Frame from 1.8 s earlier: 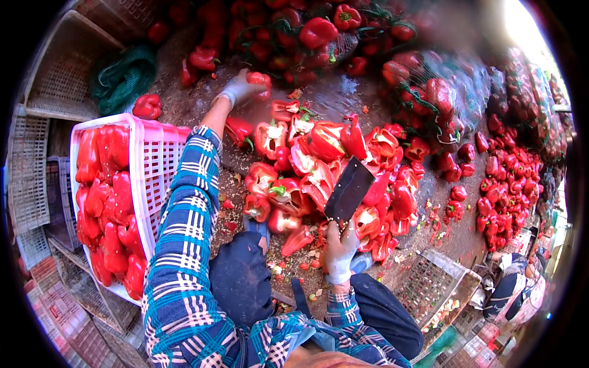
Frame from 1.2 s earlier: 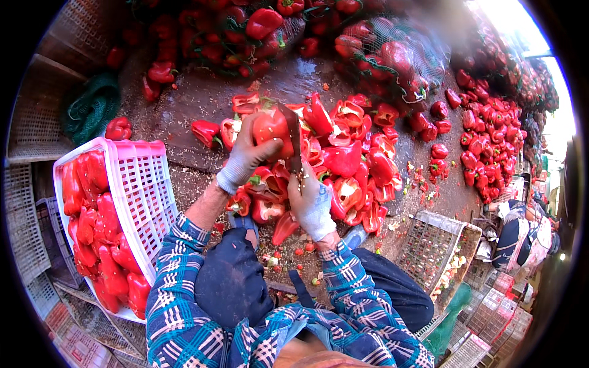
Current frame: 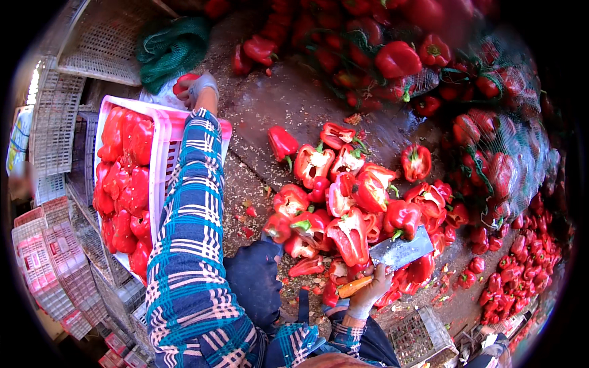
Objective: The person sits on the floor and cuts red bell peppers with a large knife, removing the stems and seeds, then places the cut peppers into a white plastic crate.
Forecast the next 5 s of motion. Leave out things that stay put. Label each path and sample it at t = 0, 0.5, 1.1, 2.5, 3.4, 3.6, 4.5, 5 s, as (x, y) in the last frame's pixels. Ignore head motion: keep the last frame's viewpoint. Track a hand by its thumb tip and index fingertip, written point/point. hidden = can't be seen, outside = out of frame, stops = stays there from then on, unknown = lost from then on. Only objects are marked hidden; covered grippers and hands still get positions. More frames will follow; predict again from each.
cleaver with wooden handle: (399, 251) (399, 251) (401, 250) (405, 247) (377, 235) (382, 246) (412, 251) (419, 239)
red bell pepper: (186, 86) (219, 50) (224, 55) (248, 41) (359, 234) (362, 238) (411, 224) (411, 224)
red bell pepper: (398, 60) (398, 60) (398, 60) (398, 60) (398, 60) (398, 60) (402, 56) (399, 131)
left hand: (204, 72)/(179, 83) (232, 52)/(208, 47) (228, 49)/(211, 49) (260, 39)/(240, 25) (362, 227)/(365, 200) (365, 235)/(366, 207) (407, 72)/(413, 47) (406, 127)/(405, 115)
right hand: (384, 265)/(379, 269) (385, 263)/(380, 269) (387, 263)/(381, 266) (385, 257)/(378, 260) (351, 266)/(357, 262) (355, 266)/(354, 266) (391, 265)/(388, 265) (386, 265)/(400, 256)

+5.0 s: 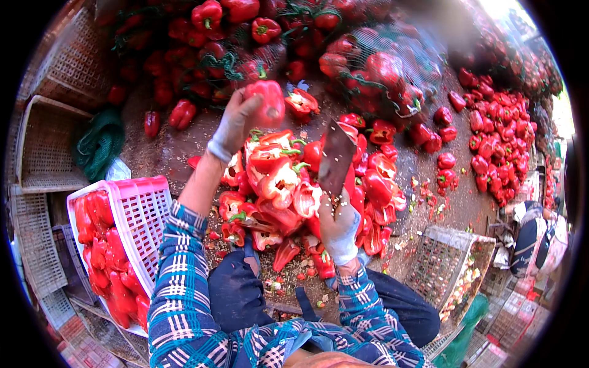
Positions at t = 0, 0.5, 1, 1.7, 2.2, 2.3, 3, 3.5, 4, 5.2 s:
cleaver with wooden handle: (335, 162) (313, 181) (309, 176) (348, 178) (346, 176) (341, 173) (295, 164) (357, 164) (345, 169) (341, 158)
red bell pepper: (265, 101) (293, 143) (300, 162) (316, 151) stops
red bell pepper: (207, 16) (207, 16) (207, 16) (207, 16) (211, 21) (218, 36) (307, 143) (302, 171) stops
red bell pepper: hidden hidden hidden hidden hidden hidden hidden (270, 101) (272, 109) (310, 161)
left hand: (258, 93)/(259, 87) (282, 135)/(287, 129) (296, 158)/(289, 148) (242, 61)/(224, 42) (221, 12)/(207, 9) (218, 27)/(213, 21) (282, 141)/(281, 133) (276, 111)/(271, 92) (279, 108)/(262, 102) (308, 148)/(309, 111)
right hand: (324, 200)/(331, 185) (309, 214)/(316, 195) (307, 210)/(314, 194) (339, 206)/(335, 206) (334, 203)/(333, 204) (330, 202)/(330, 203) (307, 195)/(311, 177) (348, 199)/(351, 191) (338, 203)/(338, 195) (340, 183)/(338, 186)

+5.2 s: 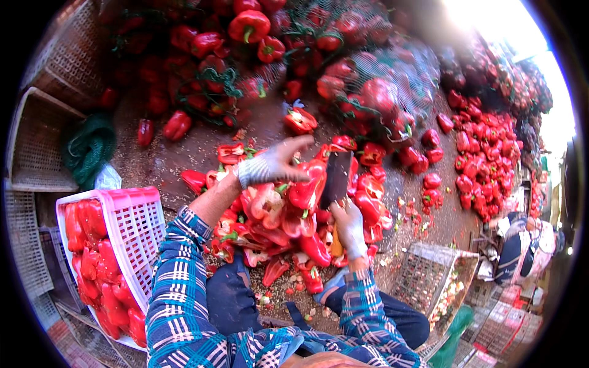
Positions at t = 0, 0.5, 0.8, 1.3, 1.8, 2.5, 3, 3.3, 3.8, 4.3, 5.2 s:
cleaver with wooden handle: (336, 181) (322, 194) (327, 197) (333, 188) (323, 176) (334, 187) (339, 189) (358, 201) (332, 192) (342, 192) (335, 198)
large red bell pepper: (249, 27) (246, 27) (254, 36) (272, 106) (303, 176) (322, 197) (322, 198) (319, 179) stops
red bell pepper: (270, 50) (270, 50) (270, 50) (270, 50) (270, 50) (282, 55) (292, 58) (309, 135) (323, 199) (274, 148) hidden
left hand: (306, 172)/(308, 135) (257, 12)/(242, 16) (263, 37)/(251, 29) (266, 102)/(272, 102) (308, 186)/(296, 159) (275, 66)/(290, 37) (282, 46)/(285, 47) (296, 127)/(313, 126) (327, 224)/(324, 177) (277, 71)/(269, 67) outside
right hand: (334, 205)/(331, 208) (323, 219)/(322, 219) (324, 221)/(324, 224) (327, 220)/(333, 208) (316, 203)/(317, 199) (331, 224)/(335, 210) (330, 223)/(336, 211) (344, 228)/(354, 212) (324, 232)/(327, 224) (329, 219)/(325, 218) (329, 222)/(327, 221)

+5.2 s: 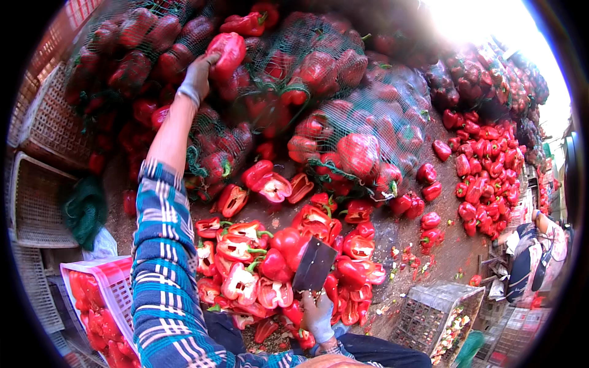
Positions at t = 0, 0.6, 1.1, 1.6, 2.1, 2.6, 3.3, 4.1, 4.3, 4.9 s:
cleaver with wooden handle: (314, 268) (269, 292) (256, 303) (269, 277) (293, 268) (296, 277) (295, 273) (292, 331) (305, 325) outside
red bell pepper: (226, 53) (262, 232) (272, 251) (277, 258) (275, 288) (262, 303) (262, 303) hidden hidden hidden
red bell pepper: (163, 117) (163, 117) (163, 117) (163, 117) (163, 117) (166, 120) (164, 154) (273, 320) (274, 328) (294, 334)
left hand: (221, 55)/(226, 54) (249, 235)/(256, 235) (264, 272)/(268, 270) (268, 274)/(274, 274) (260, 302)/(265, 280) (176, 139)/(167, 117) (160, 153)/(165, 145) (255, 307)/(266, 298) (263, 322)/(274, 321) (279, 355)/(293, 330)
right hand: (307, 293)/(306, 291) (284, 303)/(289, 288) (278, 307)/(281, 295) (289, 292)/(293, 285) (300, 284)/(299, 282) (300, 297)/(300, 296) (300, 291)/(301, 288) (286, 328)/(290, 319) (303, 324)/(306, 317) outside

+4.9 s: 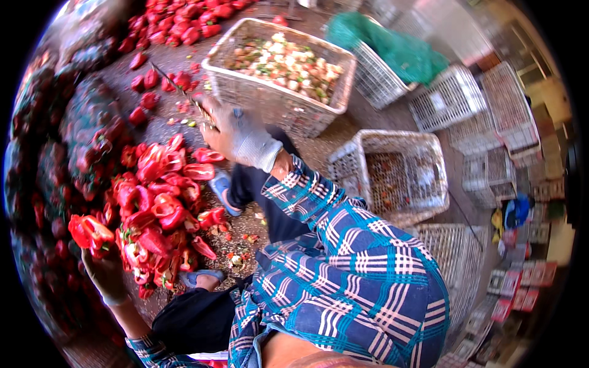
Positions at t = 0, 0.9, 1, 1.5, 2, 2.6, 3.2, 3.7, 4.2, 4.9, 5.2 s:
cleaver with wooden handle: (177, 88) (242, 135) (236, 138) (233, 143) (231, 150) stops
red bell pepper: (92, 233) (156, 240) (147, 241) (136, 261) (172, 229) (170, 230) (160, 234) (172, 233) outside outside outside
pepper core with stem: hidden hidden hidden hidden hidden hidden hidden (195, 200) (197, 126) (194, 109) hidden
left hand: (102, 246)/(94, 232) (148, 262)/(159, 235) (144, 264)/(149, 232) (141, 262)/(124, 247) (170, 239)/(164, 223) (167, 227)/(157, 223) (159, 231)/(158, 220) (164, 230)/(164, 227) outside (226, 359)/outside outside
right hand: (202, 127)/(203, 99) (254, 144)/(253, 136) (239, 136)/(241, 129) (150, 233)/(154, 243) (174, 227)/(175, 224) (173, 225)/(166, 207) (175, 236)/(158, 214) (192, 213)/(185, 188) (199, 146)/(188, 118) (191, 118)/(182, 98) (174, 199)/(158, 191)

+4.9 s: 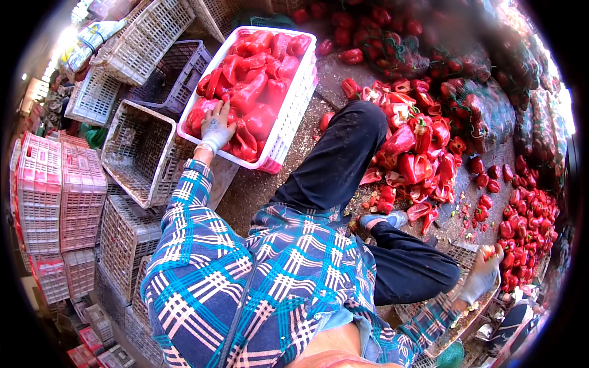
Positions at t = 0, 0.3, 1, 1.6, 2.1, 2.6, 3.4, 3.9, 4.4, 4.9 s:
split red bell pepper: (400, 141) (400, 141) (400, 141) (406, 140) (396, 136) (394, 140) (348, 35) (224, 24) (233, 43) (218, 30)
left hand: (234, 123)/(227, 101) (254, 88)/(247, 69) (412, 195)/(413, 191) (401, 144)/(399, 145) (397, 144)/(391, 127) (399, 135)/(403, 137) (356, 37)/(353, 13) (228, 30)/(214, 18) (222, 32)/(219, 29) (223, 25)/(217, 22)
right hand: (485, 249)/(498, 247) (449, 207)/(460, 197) (396, 200)/(415, 167) (480, 246)/(499, 249) (469, 322)/(473, 330) (475, 259)/(485, 255) (427, 155)/(438, 142) (389, 163)/(393, 152) (388, 156)/(399, 145) (413, 127)/(411, 119)

